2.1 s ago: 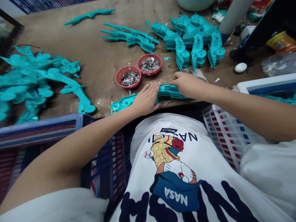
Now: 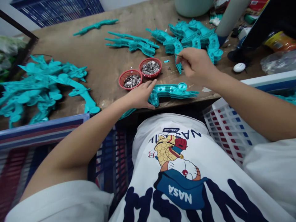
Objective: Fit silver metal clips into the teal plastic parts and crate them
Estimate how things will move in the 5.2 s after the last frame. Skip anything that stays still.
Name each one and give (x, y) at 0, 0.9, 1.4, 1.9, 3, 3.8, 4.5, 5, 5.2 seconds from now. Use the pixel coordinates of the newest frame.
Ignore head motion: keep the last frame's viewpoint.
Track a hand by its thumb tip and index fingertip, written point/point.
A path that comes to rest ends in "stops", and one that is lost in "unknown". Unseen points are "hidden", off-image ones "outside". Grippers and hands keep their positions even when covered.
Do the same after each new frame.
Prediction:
teal plastic bow-shaped shell: (155, 94) (153, 100) (151, 97) (155, 94) (161, 95) (159, 96) stops
teal plastic bow-shaped cover shell: hidden (146, 41) (176, 13) (170, 23) (158, 89) (157, 90) (156, 92) (155, 94) (155, 94)
small clear-handled screwdriver: (179, 56) (195, 45) (204, 39) (198, 46) hidden hidden hidden hidden hidden
left hand: (153, 107)/(157, 80) (139, 72)/(133, 21) (145, 107)/(146, 94) (144, 106)/(147, 85) (149, 97)/(147, 91) (145, 98)/(146, 90) (146, 102)/(147, 93) (144, 99)/(149, 97) (143, 98)/(149, 98)
right hand: (181, 63)/(171, 66) (174, 85)/(175, 77) (189, 53)/(189, 53) (182, 59)/(183, 55) (179, 93)/(180, 81) (177, 92)/(181, 81) (175, 90)/(181, 82) unknown

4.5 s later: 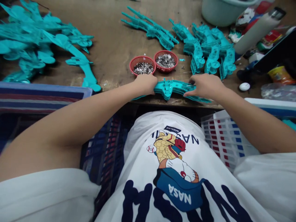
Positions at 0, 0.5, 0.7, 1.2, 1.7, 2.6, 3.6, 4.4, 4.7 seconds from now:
teal plastic bow-shaped shell: (166, 92) (166, 91) (166, 90) (164, 88) (163, 89) (161, 90) (164, 88) stops
small clear-handled screwdriver: hidden hidden hidden hidden hidden hidden (195, 62) (190, 60) (187, 63)
left hand: (152, 95)/(154, 86) (151, 90)/(155, 90) (151, 89)/(155, 91) (149, 89)/(152, 88) (148, 91)/(151, 88) (146, 94)/(147, 88) (139, 67)/(137, 69) (137, 71)/(136, 71) unknown

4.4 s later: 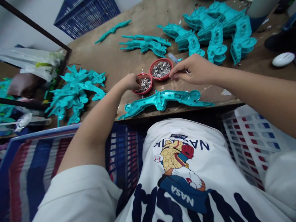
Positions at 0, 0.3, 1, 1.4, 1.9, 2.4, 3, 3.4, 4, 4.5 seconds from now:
small clear-handled screwdriver: (179, 64) (178, 68) (168, 63) (174, 79) (178, 77) hidden hidden hidden hidden (182, 78)
right hand: (172, 77)/(166, 80) (170, 80)/(166, 83) (160, 86)/(155, 87) (171, 90)/(173, 94) (177, 87)/(173, 88) unknown

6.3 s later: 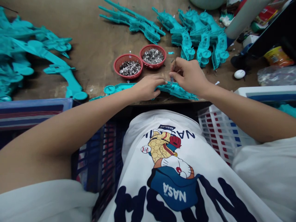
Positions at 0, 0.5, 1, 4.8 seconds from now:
teal plastic bow-shaped shell: (148, 89) (150, 89) (152, 88) (138, 15)
small clear-handled screwdriver: (173, 70) (178, 66) hidden (169, 81)
left hand: (157, 92)/(167, 86) (157, 93)/(166, 85) (155, 82)/(160, 75) (157, 118)/(154, 117)
right hand: (163, 76)/(166, 73) (167, 67)/(170, 67) (164, 72)/(162, 72) (142, 29)/(133, 7)

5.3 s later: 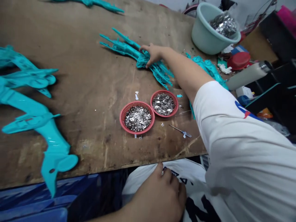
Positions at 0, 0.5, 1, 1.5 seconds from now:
teal plastic bow-shaped shell: (144, 53) (145, 53) (139, 45) (142, 52)
left hand: (181, 197)/(179, 187) (180, 196)/(179, 183) (182, 191)/(175, 186) (182, 189)/(178, 183)
right hand: (145, 68)/(146, 55) (142, 64)/(138, 52) (138, 65)/(134, 56) (140, 68)/(134, 57)

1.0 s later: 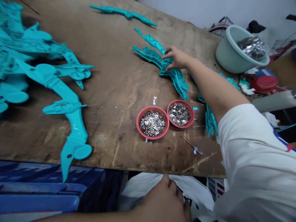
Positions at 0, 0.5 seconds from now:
teal plastic bow-shaped shell: (166, 54) (167, 61)

